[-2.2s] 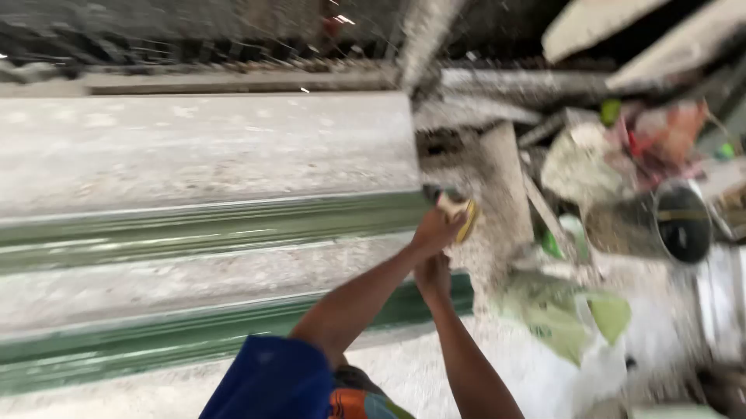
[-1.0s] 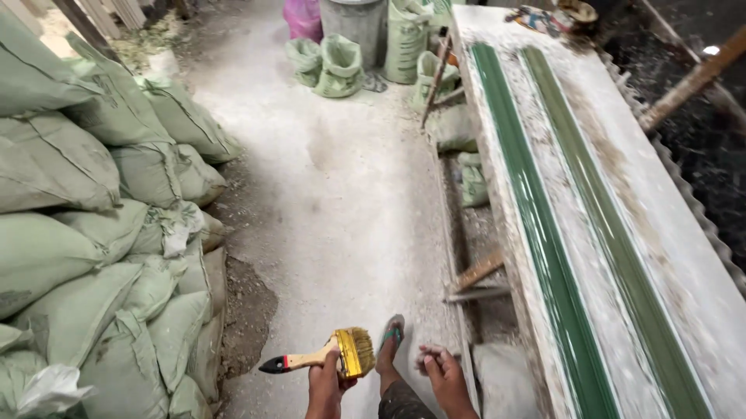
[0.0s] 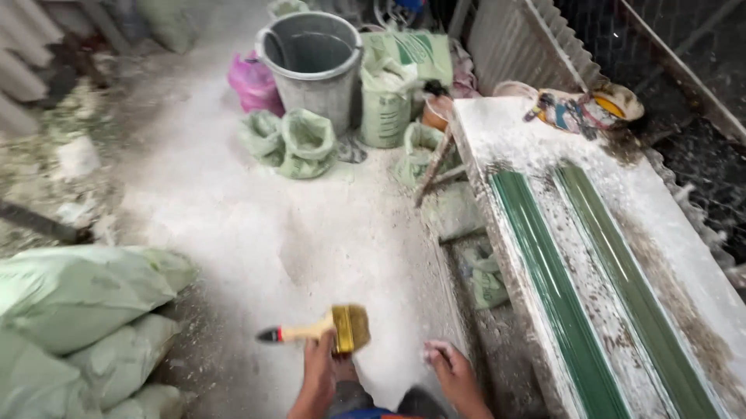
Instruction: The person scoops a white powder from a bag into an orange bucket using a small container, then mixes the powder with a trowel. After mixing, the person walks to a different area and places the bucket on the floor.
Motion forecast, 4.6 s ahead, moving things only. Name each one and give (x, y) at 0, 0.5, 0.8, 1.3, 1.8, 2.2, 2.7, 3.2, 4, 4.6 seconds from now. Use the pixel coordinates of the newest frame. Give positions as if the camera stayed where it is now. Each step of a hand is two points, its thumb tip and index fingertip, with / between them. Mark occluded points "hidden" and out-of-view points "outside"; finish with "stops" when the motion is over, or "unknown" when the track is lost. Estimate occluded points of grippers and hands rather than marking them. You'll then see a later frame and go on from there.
wide yellow paintbrush with wooden handle: (324, 331) (386, 180) (422, 142) (511, 69) (615, 85) (617, 119) (628, 106) stops
large plaster-coated orange bucket: (515, 92) (515, 92) (515, 92) (515, 92) (515, 92) (515, 92) (515, 92) (510, 117) (524, 36) (523, 55)
small white plastic scoop container: hidden hidden (510, 114) (510, 114) (510, 114) (510, 114) (510, 114) (513, 112) (531, 17) (512, 80)
left hand: (332, 334)/(333, 327) (387, 192)/(392, 192) (423, 152)/(420, 165) (511, 83)/(505, 87) (606, 89)/(604, 91) (611, 119)/(603, 122) (494, 90)/(489, 89) (488, 117)/(482, 119) (491, 31)/(481, 35) (492, 34)/(471, 54)
right hand: (433, 355)/(427, 347) (456, 254)/(450, 250) (497, 178)/(489, 179) (540, 127)/(539, 125) (552, 110)/(562, 111) (551, 112)/(564, 112) (549, 113)/(559, 114) (551, 113)/(559, 112) (580, 50)/(572, 54) (497, 86)/(504, 99)

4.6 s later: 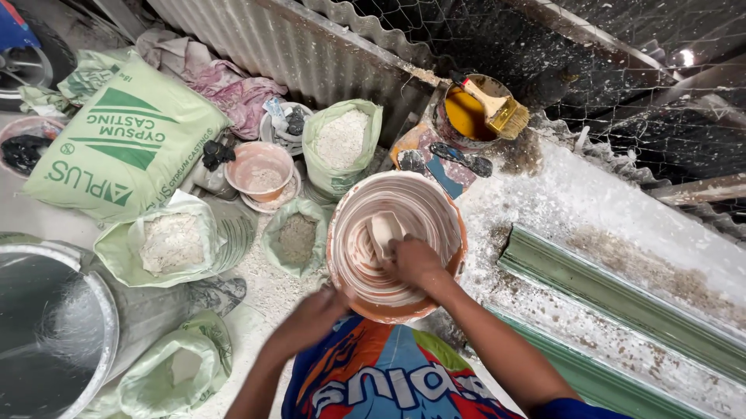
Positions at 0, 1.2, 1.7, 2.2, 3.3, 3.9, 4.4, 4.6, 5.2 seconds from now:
small white plastic scoop container: (386, 234) (392, 240) (399, 244) (395, 244) (402, 233) (401, 258) (396, 253) (395, 253) (406, 240)
putty knife with purple and yellow handle: (416, 177) (416, 177) (416, 177) (416, 177) (416, 177) (416, 177) (396, 170) (396, 172) (411, 190)
left hand: (345, 289)/(340, 317) (403, 236)/(378, 219) (390, 228)/(390, 214) (402, 227)/(376, 213) (411, 252)/(380, 228) (402, 238)/(391, 240) (379, 246)/(374, 249) (381, 244)/(378, 245) (401, 239)/(411, 224)
right hand: (378, 261)/(393, 253) (417, 223)/(407, 216) (418, 221)/(410, 225) (412, 229)/(407, 223) (408, 249)/(416, 201) (449, 175)/(444, 173) (418, 189)/(422, 191) (423, 195)/(423, 200) (422, 227)/(433, 215)

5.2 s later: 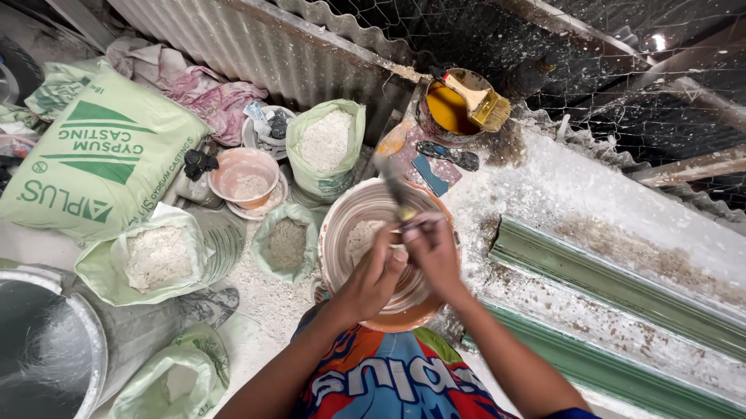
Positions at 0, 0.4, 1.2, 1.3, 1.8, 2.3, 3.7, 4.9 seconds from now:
large plaster-coated orange bucket: (388, 256) (388, 256) (394, 271) (398, 278) (426, 287) (448, 324) stops
small white plastic scoop container: (395, 247) (378, 265) (385, 248) (388, 241) (387, 241) (394, 220) (374, 230) (382, 235)
putty knife with purple and yellow handle: (397, 196) (339, 215) (368, 237) (365, 238) (354, 234) (397, 256) (390, 302) (324, 321)
left hand: (391, 247)/(399, 230) (350, 238)/(354, 248) (370, 257)/(360, 250) (374, 257)/(357, 237) (373, 237)/(362, 248) (402, 276)/(378, 265) (408, 325)/(405, 314) (370, 329)/(362, 310)
right hand: (411, 231)/(421, 219) (398, 283)/(383, 242) (395, 233)/(388, 217) (399, 228)/(389, 225) (413, 250)/(404, 246) (395, 248)/(410, 219) (389, 256)/(402, 239) (395, 264)/(401, 227)

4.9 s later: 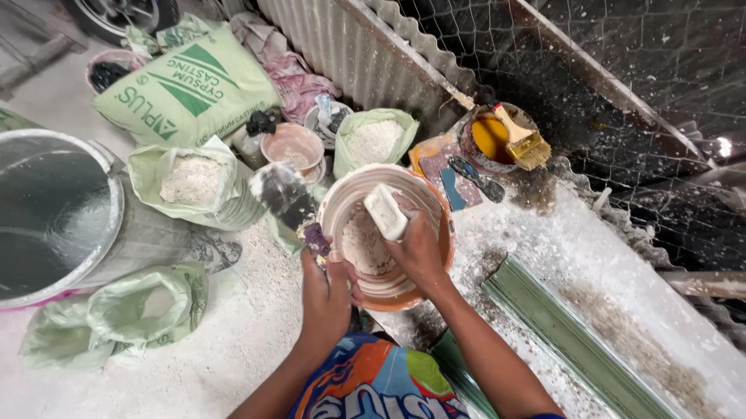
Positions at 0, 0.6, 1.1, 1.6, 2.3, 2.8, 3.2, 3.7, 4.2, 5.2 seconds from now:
large plaster-coated orange bucket: (384, 237) (384, 237) (384, 237) (384, 237) (384, 237) (384, 237) (384, 237) (413, 220) (389, 165) (334, 46)
small white plastic scoop container: (386, 212) (383, 214) (392, 221) (390, 232) (381, 236) (444, 203) (477, 229) stops
putty knife with purple and yellow handle: (298, 214) (313, 214) (320, 175) (345, 225) (356, 248) (323, 175) (385, 176) hidden hidden (426, 173)
left hand: (336, 257)/(338, 242) (342, 243)/(358, 267) (324, 211)/(307, 201) (345, 253)/(332, 247) (342, 286)/(338, 256) (331, 201)/(321, 181) (368, 179)/(361, 189) (397, 193)/(402, 191) (379, 211)/(388, 194) (392, 143)/(388, 131)
right hand: (387, 239)/(405, 206) (380, 240)/(404, 217) (413, 207)/(390, 215) (406, 215)/(406, 201) (388, 259)/(401, 193) (483, 191)/(488, 183) (498, 231)/(481, 237) (456, 276)/(467, 274) (426, 253)/(458, 244) (447, 259)/(481, 268)

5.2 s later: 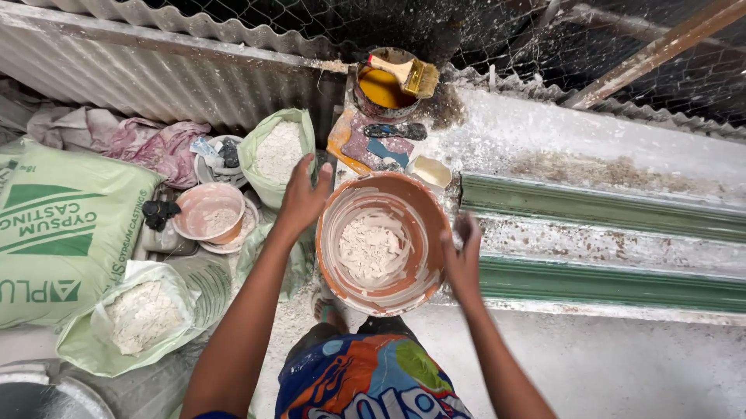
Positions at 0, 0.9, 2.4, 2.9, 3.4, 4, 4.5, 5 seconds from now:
large plaster-coated orange bucket: (384, 243) (367, 240) (368, 252) (404, 270) (394, 240) (367, 246) stops
putty knife with purple and yellow handle: (323, 166) (323, 166) (323, 166) (323, 166) (314, 175) (397, 238) (386, 207) (412, 229)
left hand: (329, 167)/(313, 156) (317, 257)/(300, 236) (324, 247)/(307, 235) (365, 208)/(358, 189) (316, 202)/(307, 188) (386, 260)/(390, 247) (373, 230)/(369, 225) (400, 247)/(396, 246)
right hand: (444, 228)/(469, 213) (406, 204)/(402, 185) (410, 220)/(408, 194) (466, 240)/(457, 238) (453, 210)/(447, 215) (420, 204)/(411, 197) (420, 203)/(411, 197) (429, 192)/(411, 195)

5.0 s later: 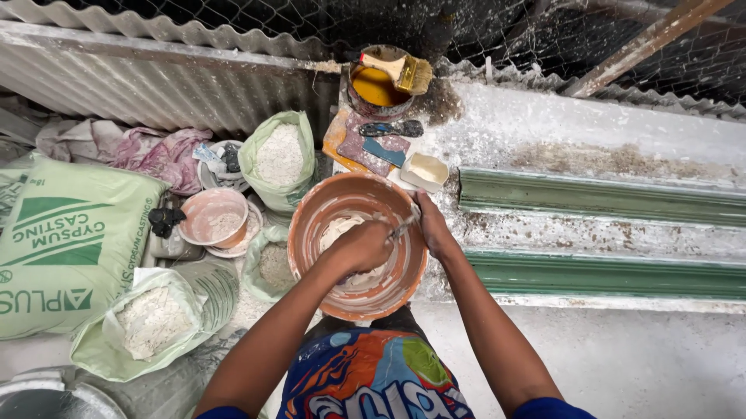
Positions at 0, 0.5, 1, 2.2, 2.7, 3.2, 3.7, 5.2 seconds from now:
putty knife with purple and yellow handle: (400, 228) (404, 223) (408, 218) (374, 209) (386, 262) (387, 246) (395, 265) (382, 221)
left hand: (389, 247)/(387, 245) (393, 254)/(388, 254) (401, 239)/(392, 243) (361, 233)/(364, 223) (368, 267)/(376, 271) (377, 252)/(385, 239) (378, 273)/(387, 274) (365, 239)/(377, 223)
right hand: (420, 189)/(403, 192) (433, 186)/(403, 188) (432, 183)/(397, 184) (417, 209)/(407, 205) (409, 193)/(402, 195) (429, 247)/(407, 239) (423, 206)/(417, 201) (437, 229)/(421, 219)

